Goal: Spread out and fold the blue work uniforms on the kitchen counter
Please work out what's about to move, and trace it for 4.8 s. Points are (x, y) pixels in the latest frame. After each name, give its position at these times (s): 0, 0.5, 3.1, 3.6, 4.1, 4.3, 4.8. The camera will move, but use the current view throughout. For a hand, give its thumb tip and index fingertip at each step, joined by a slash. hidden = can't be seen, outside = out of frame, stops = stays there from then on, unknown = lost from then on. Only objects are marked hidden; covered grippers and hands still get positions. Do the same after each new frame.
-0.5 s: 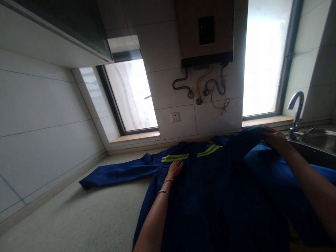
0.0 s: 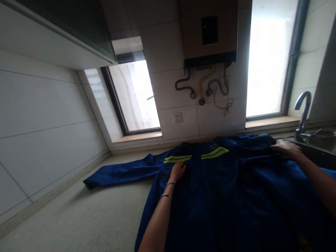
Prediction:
blue work jacket with yellow reflective stripes: (202, 202) (200, 200) (208, 204) (208, 206) (207, 208) (207, 206) (202, 198)
left hand: (185, 166)/(186, 164) (185, 166)/(186, 164) (197, 163)/(197, 167) (199, 162)/(198, 164) (200, 174)/(198, 170) (200, 176)/(199, 176) (201, 182)/(202, 177)

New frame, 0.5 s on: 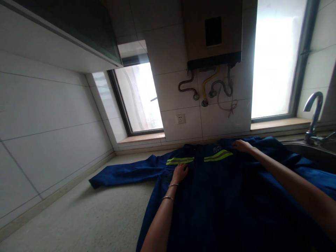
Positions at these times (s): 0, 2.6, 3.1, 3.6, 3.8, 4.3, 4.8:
blue work jacket with yellow reflective stripes: (202, 203) (211, 208) (211, 210) (210, 212) (209, 210) (205, 201) (206, 204)
left hand: (187, 168)/(189, 166) (200, 165)/(200, 169) (201, 164)/(200, 167) (202, 177)/(200, 173) (203, 179)/(202, 178) (204, 185)/(205, 180) unknown

